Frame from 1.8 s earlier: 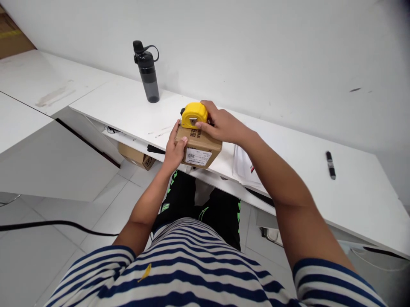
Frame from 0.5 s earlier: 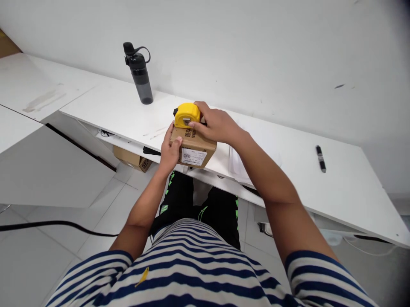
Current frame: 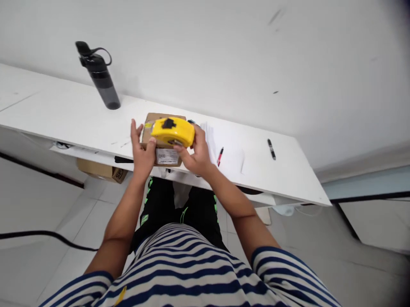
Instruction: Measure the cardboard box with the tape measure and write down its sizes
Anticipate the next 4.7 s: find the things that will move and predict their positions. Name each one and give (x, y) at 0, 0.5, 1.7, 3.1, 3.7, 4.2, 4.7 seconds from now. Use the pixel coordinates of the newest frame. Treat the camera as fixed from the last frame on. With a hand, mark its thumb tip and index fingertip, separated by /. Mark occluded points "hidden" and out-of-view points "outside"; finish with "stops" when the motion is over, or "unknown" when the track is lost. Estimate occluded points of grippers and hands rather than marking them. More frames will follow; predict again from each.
yellow tape measure: (173, 132) (203, 176) (207, 176) (207, 176) (208, 175) (206, 178) (193, 170)
red pen: (220, 157) (220, 157) (237, 160) (238, 159) (238, 158) (232, 160) (222, 156)
left hand: (154, 142)/(133, 122) (214, 183)/(213, 170) (213, 183)/(214, 170) (213, 183)/(214, 169) (213, 184)/(214, 170) (212, 187)/(212, 170) (206, 189)/(200, 160)
right hand: (172, 147)/(181, 120) (227, 169)/(210, 162) (218, 157)/(225, 166) (221, 157)/(229, 165) (221, 158)/(230, 165) (226, 150)/(223, 150) (211, 174)/(194, 148)

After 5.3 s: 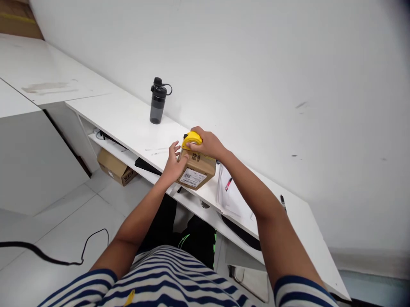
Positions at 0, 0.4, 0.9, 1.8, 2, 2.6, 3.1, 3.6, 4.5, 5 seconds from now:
yellow tape measure: (192, 141) (221, 153) (230, 154) (204, 141) (204, 142) (231, 179) (207, 145) (224, 150) (204, 151) (238, 171)
small cardboard box with yellow tape: (197, 167) (197, 163) (196, 160) (195, 170) (197, 172) (201, 167) (198, 172) (190, 162) (203, 175) (201, 168)
left hand: (186, 154)/(178, 140) (184, 154)/(187, 144) (184, 152)/(186, 142) (196, 149)/(194, 135) (196, 153)/(193, 137) (194, 151)/(200, 144) (195, 151)/(197, 140) (171, 148)/(172, 147) (189, 158)/(191, 149) (190, 157)/(192, 149)
right hand: (188, 144)/(189, 134) (217, 158)/(217, 148) (225, 157)/(226, 148) (203, 137)/(205, 134) (202, 140)/(204, 138) (227, 178)/(228, 171) (203, 143)/(205, 138) (223, 147)/(226, 135) (201, 155)/(199, 144) (236, 175)/(234, 164)

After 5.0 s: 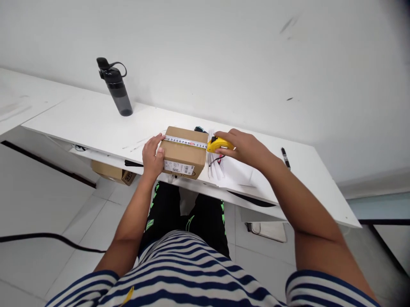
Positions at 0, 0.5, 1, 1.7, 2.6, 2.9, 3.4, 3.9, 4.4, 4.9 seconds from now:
yellow tape measure: (220, 144) (176, 132) (191, 182) (217, 191) (209, 193) (209, 193) (209, 193) (209, 192) (208, 192) (210, 197)
red pen: (219, 159) (219, 159) (219, 159) (224, 143) (240, 169) (242, 169) (243, 169) stops
left hand: (163, 147)/(165, 137) (162, 148)/(158, 132) (192, 201)/(186, 166) (222, 200)/(218, 189) (209, 195)/(209, 189) (210, 195)/(209, 189) (209, 195)/(209, 189) (209, 194)/(209, 188) (209, 194)/(208, 188) (211, 203)/(209, 194)
right hand: (218, 150)/(215, 137) (172, 137)/(170, 121) (197, 199)/(195, 158) (232, 149)/(226, 146) (224, 161)/(230, 173) (226, 161)/(231, 173) (227, 162)/(233, 173) (228, 163)/(234, 173) (229, 163)/(235, 173) (232, 160)/(229, 167)

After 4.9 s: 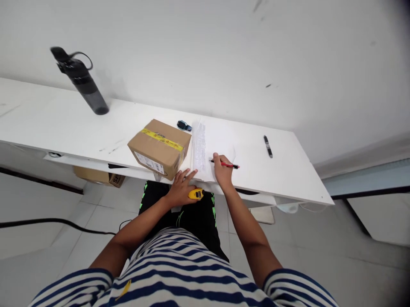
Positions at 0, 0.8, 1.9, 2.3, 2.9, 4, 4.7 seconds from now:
yellow tape measure: (196, 194) (157, 128) (176, 139) (197, 147) (171, 139) (161, 127) (194, 164)
small cardboard box with yellow tape: (160, 148) (160, 148) (160, 154) (163, 152) (159, 157) (171, 163) (173, 158)
red pen: (225, 165) hidden (202, 167) stops
left hand: (197, 201)/(195, 191) (136, 139)/(128, 126) (154, 142)/(149, 127) (151, 142)/(148, 126) (148, 141)/(145, 127) (157, 145)/(155, 137) (161, 144)/(164, 133)
right hand: (213, 157)/(212, 163) (147, 140)/(159, 120) (174, 151)/(175, 136) (194, 159)/(194, 145) (177, 152)/(178, 138) (157, 131)/(161, 114) (191, 170)/(194, 153)

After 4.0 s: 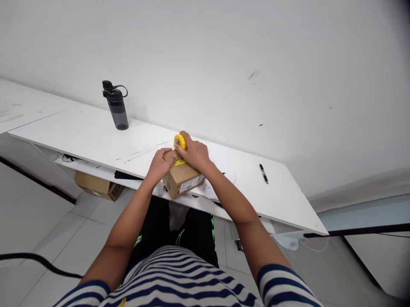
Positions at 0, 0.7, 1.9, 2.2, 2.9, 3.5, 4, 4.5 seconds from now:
yellow tape measure: (180, 143) (206, 176) (204, 133) (201, 147) (164, 146) (198, 156) (217, 171) (208, 168)
small cardboard box with yellow tape: (183, 175) (185, 170) (177, 170) (176, 169) (175, 174) (175, 171) stops
left hand: (175, 157)/(172, 151) (178, 157)/(180, 148) (158, 163)/(159, 150) (153, 168)/(148, 154) (164, 161)/(155, 145) (160, 161)/(160, 150) stops
right hand: (178, 145)/(181, 133) (203, 180)/(206, 167) (202, 136)/(205, 125) (200, 148)/(202, 137) (165, 151)/(161, 133) (196, 162)/(194, 145) (216, 178)/(217, 158) (207, 175)/(209, 156)

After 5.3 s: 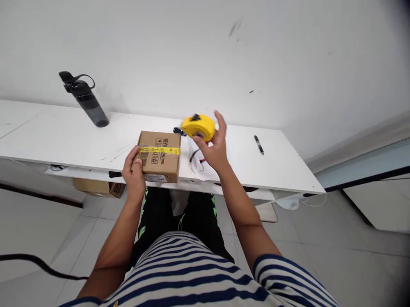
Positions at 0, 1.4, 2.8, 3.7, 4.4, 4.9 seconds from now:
yellow tape measure: (199, 127) (195, 182) (189, 187) (189, 186) (189, 186) (184, 183)
small cardboard box with yellow tape: (159, 156) (157, 139) stops
red pen: (203, 160) (205, 149) (210, 159) (211, 159) (211, 159) (202, 155)
left hand: (139, 158)/(139, 148) (203, 189)/(203, 182) (192, 190)/(189, 185) (192, 190)/(190, 186) (192, 191)/(190, 186) (192, 190)/(189, 174)
right hand: (192, 141)/(197, 120) (216, 151)/(212, 148) (198, 156)/(204, 164) (200, 156)/(207, 164) (199, 155)/(206, 164) (202, 155)/(207, 146)

